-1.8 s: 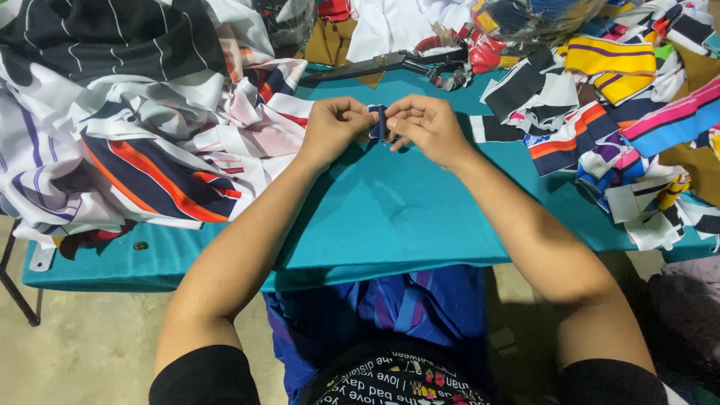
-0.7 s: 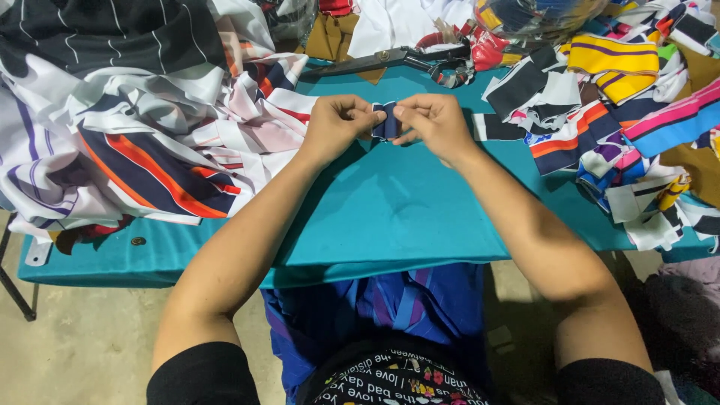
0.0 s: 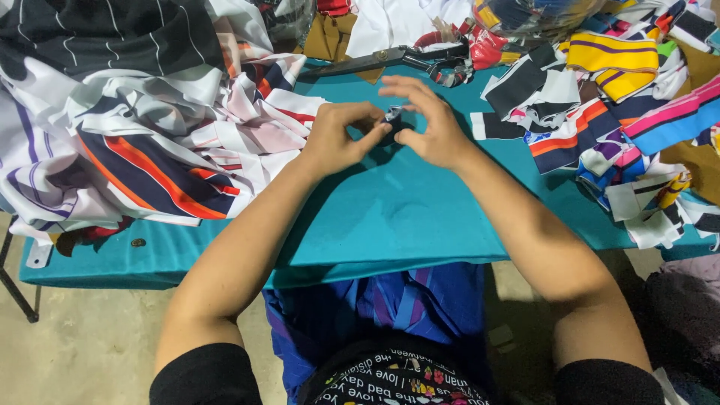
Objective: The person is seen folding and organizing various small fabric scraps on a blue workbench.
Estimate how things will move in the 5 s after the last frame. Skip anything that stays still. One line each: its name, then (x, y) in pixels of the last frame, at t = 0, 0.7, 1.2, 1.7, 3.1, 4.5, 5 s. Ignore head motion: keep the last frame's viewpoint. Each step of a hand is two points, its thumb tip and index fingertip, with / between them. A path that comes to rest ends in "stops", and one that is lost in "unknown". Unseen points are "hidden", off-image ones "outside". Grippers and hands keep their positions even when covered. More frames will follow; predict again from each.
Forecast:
small navy fabric strip with white edges: (390, 120) (391, 124) (388, 121) (399, 126) (390, 126) (382, 119) (374, 126)
left hand: (387, 124)/(387, 123) (383, 124)/(395, 104) (378, 124)/(373, 119) (394, 128)/(396, 104) (382, 117)/(386, 112) (379, 116)/(378, 120) (377, 128)/(377, 126)
right hand: (398, 133)/(378, 94) (398, 122)/(392, 118) (404, 113)/(401, 105) (400, 109)/(400, 104) (395, 118)/(387, 116) (393, 104)/(413, 117) (388, 122)/(390, 90)

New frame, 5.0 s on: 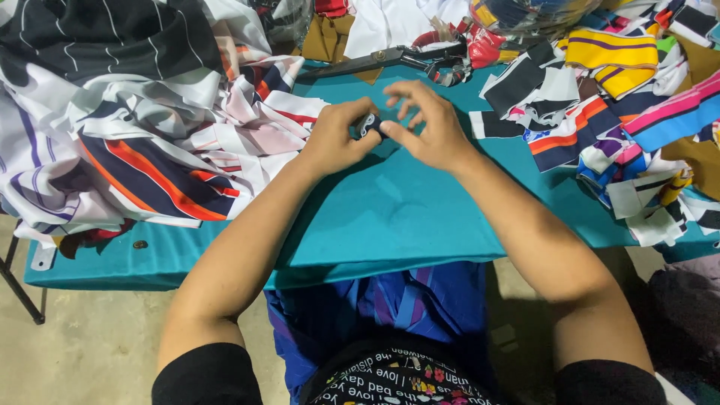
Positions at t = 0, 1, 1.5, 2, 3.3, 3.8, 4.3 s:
small navy fabric strip with white edges: (372, 126) (386, 120) (388, 122) (390, 126) hidden hidden hidden
left hand: (375, 128)/(375, 126) (381, 122)/(370, 112) (381, 123)/(379, 119) (383, 133)/(384, 109) unknown
right hand: (386, 122)/(387, 90) (392, 117)/(386, 105) (390, 118)/(382, 102) (390, 121)/(382, 114) (411, 98)/(426, 100) (403, 116)/(387, 107) (403, 137)/(378, 121)

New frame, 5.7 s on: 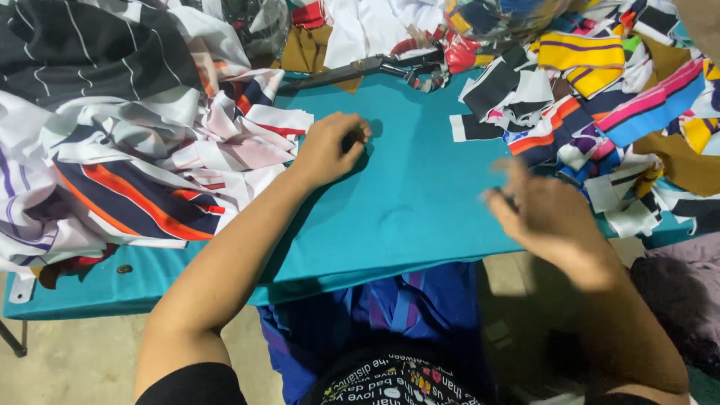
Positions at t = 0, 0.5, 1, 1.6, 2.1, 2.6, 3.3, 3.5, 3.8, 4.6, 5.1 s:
long black and white fabric strip: (510, 89) (510, 89) (510, 89) (526, 89) (499, 130) (373, 150) (358, 165) (363, 161) (370, 147) (395, 150) (400, 147)
left hand: (357, 142)/(368, 137) (364, 148)/(369, 144) (541, 226)/(573, 138) (515, 134)/(534, 103) (491, 130)/(487, 130) (347, 104)/(345, 114) (352, 122)/(351, 134) (346, 116)/(344, 128) (317, 97)/(322, 109) (355, 136)/(359, 141) (338, 121)/(347, 112)
right hand: (484, 209)/(493, 187) (533, 234)/(534, 207) (551, 174)/(527, 165) (622, 200)/(603, 209) (526, 179)/(558, 149) (492, 172)/(493, 178) (361, 140)/(378, 151) (367, 128)/(379, 144) (392, 106)/(395, 117) (453, 63)/(445, 51) (455, 63)/(458, 39)

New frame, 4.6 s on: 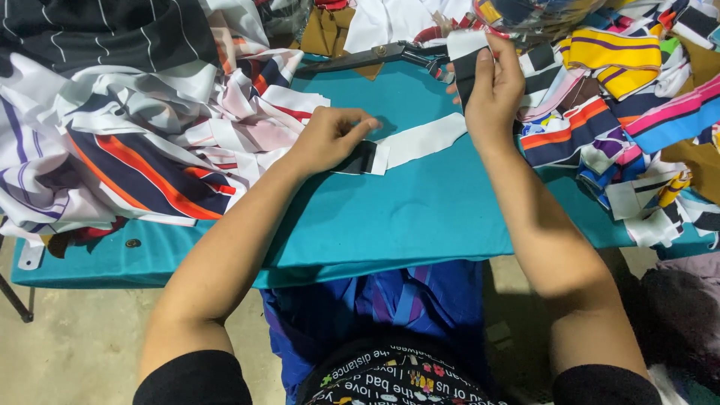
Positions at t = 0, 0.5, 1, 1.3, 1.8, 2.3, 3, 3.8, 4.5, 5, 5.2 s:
long black and white fabric strip: (416, 142) (422, 139) (406, 127) (402, 123) (389, 71) (394, 84) (411, 103) (405, 124) (397, 126) (376, 124) (373, 122)
left hand: (377, 124)/(381, 130) (361, 108)/(370, 99) (294, 76)/(307, 67) (390, 141)/(386, 115) (303, 70)/(302, 74) (305, 70)/(306, 72) (221, 65)/(218, 52) (362, 124)/(374, 110) (363, 128)/(371, 100) (355, 116)/(364, 83) (356, 113)/(362, 88)
right hand: (486, 53)/(478, 40) (487, 53)/(493, 28) (506, 56)/(493, 35) (429, 103)/(417, 63) (483, 61)/(479, 40) (483, 58)/(489, 58) (600, 35)/(615, 27) (423, 90)/(436, 103) (402, 81)/(407, 92) (385, 101)/(375, 94) (373, 113)/(367, 106)

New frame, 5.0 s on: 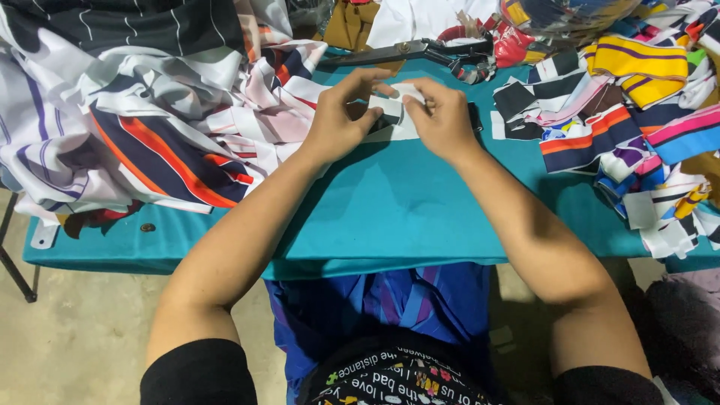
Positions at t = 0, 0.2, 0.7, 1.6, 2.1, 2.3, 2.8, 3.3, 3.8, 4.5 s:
long black and white fabric strip: (396, 118) (393, 116) (392, 120) (398, 116) (411, 122) (409, 122) (385, 123) (385, 119) (391, 121) (392, 118)
left hand: (377, 108)/(389, 76) (378, 106)/(387, 81) (386, 95)/(370, 101) (379, 98)/(383, 86) (389, 99)/(393, 104) (388, 110)/(398, 109) (387, 96)/(393, 109) (389, 98)/(392, 97) (388, 99)/(389, 106) (387, 99)/(387, 112)
right hand: (406, 96)/(397, 89) (394, 107)/(388, 99) (396, 100)/(396, 100) (420, 85)/(409, 85) (431, 75)/(432, 78) (427, 77)/(427, 78) (390, 114)/(387, 103) (395, 101)/(384, 90) (396, 100)/(404, 90) (396, 103)/(403, 78)

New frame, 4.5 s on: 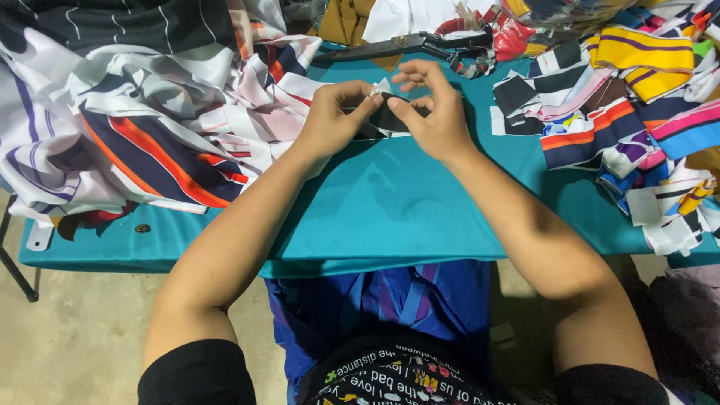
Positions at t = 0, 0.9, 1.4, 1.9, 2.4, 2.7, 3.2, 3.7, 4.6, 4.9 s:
long black and white fabric strip: (388, 115) (389, 121) (399, 124) (402, 122) (398, 120) (398, 116) (398, 122) (397, 129) (377, 119) (387, 133)
left hand: (382, 95)/(382, 109) (383, 96)/(379, 97) (374, 80)/(387, 99) (396, 112)/(390, 92) (383, 97)/(387, 86) (372, 91)/(380, 68) (388, 96)/(386, 102) (379, 101)/(385, 110) (287, 72)/(287, 72) (309, 86)/(312, 83)
right hand: (392, 99)/(399, 74) (382, 113)/(388, 111) (394, 101)/(380, 96) (397, 90)/(395, 110) (390, 95)/(385, 102) (400, 88)/(394, 88) (386, 100)/(395, 99) (385, 108)/(390, 86) (445, 135)/(447, 143) (495, 119)/(494, 95)

